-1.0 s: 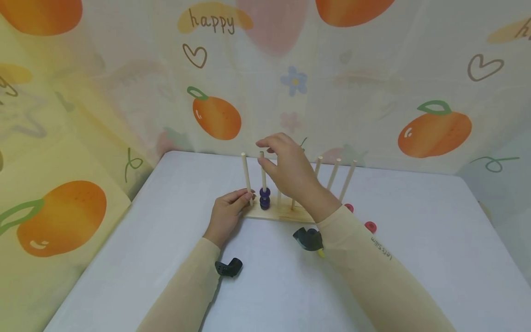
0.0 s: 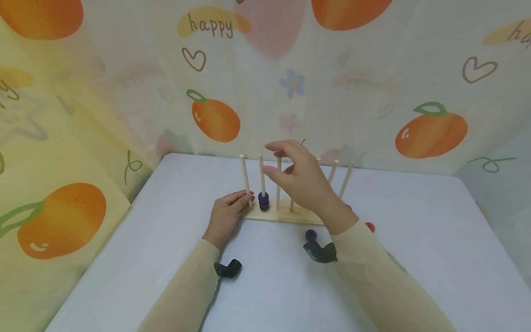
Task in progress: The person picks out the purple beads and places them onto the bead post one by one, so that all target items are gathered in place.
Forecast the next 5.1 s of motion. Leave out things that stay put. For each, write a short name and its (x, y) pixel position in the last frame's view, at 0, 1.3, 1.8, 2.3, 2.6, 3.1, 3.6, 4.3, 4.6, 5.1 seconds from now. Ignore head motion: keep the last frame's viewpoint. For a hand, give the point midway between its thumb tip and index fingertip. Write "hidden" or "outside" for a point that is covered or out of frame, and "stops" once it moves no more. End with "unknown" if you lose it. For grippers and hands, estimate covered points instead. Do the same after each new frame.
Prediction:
purple bead: hidden (389, 307) (389, 307) (389, 307) (389, 307) (389, 307) (389, 307) (386, 297) (386, 296) (385, 290)
right hand: (260, 158) (313, 172) (340, 202) (361, 233) (375, 246) (374, 282) (376, 296) (376, 294) (376, 295) (376, 289)

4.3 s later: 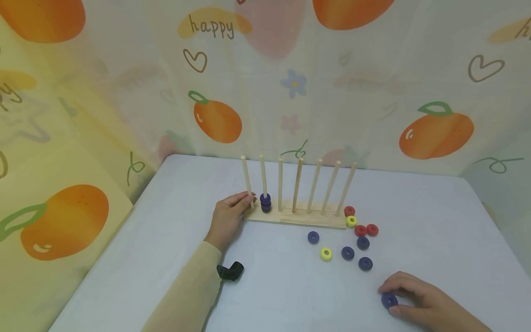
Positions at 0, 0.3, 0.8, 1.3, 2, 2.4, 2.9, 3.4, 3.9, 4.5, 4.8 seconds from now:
purple bead: (389, 301) (389, 300) (388, 294) (383, 279) (367, 262) (359, 251) (349, 231) (323, 214) (308, 189) (282, 164) (269, 157)
right hand: (380, 298) (380, 298) (380, 292) (373, 280) (357, 262) (349, 253) (340, 234) (314, 216) (300, 191) (274, 165) (262, 158)

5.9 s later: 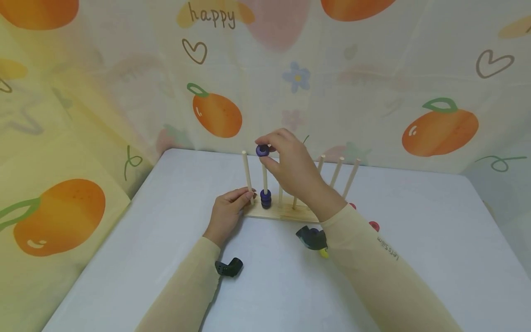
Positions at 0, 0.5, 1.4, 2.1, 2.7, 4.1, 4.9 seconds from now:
purple bead: (262, 150) (263, 150) (266, 190) stops
right hand: (254, 151) (255, 151) (257, 156) (274, 167) (322, 183) (373, 227) (361, 240)

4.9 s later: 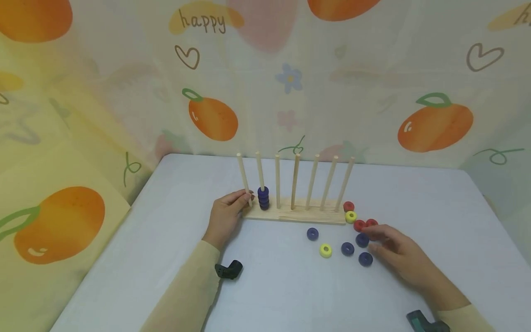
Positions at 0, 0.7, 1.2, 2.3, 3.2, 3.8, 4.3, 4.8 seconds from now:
purple bead: (362, 240) (363, 246) (364, 246) (362, 239) (341, 222) (316, 196) (295, 173) (275, 159)
right hand: (359, 238) (356, 246) (356, 246) (353, 240) (332, 224) (308, 199) (287, 177) (267, 162)

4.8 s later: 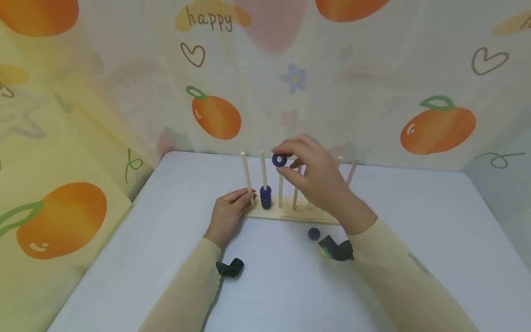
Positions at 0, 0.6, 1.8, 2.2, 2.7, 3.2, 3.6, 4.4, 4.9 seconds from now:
purple bead: (280, 159) (261, 151) (261, 153) (265, 185) stops
right hand: (272, 161) (253, 152) (253, 151) (251, 152) (256, 158) (266, 165) (282, 170) (327, 192) (343, 215)

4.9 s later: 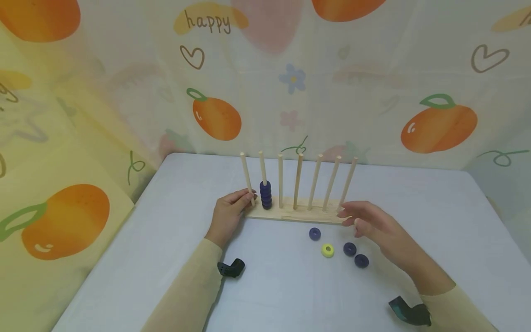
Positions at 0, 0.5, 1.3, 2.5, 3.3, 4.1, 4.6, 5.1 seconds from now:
purple bead: (361, 261) (361, 261) (362, 260) (365, 252) (366, 247) (352, 243) (346, 235) (334, 224)
right hand: (343, 214) (358, 230) (354, 253) (356, 251) (358, 248) (344, 246) (338, 238) (327, 227)

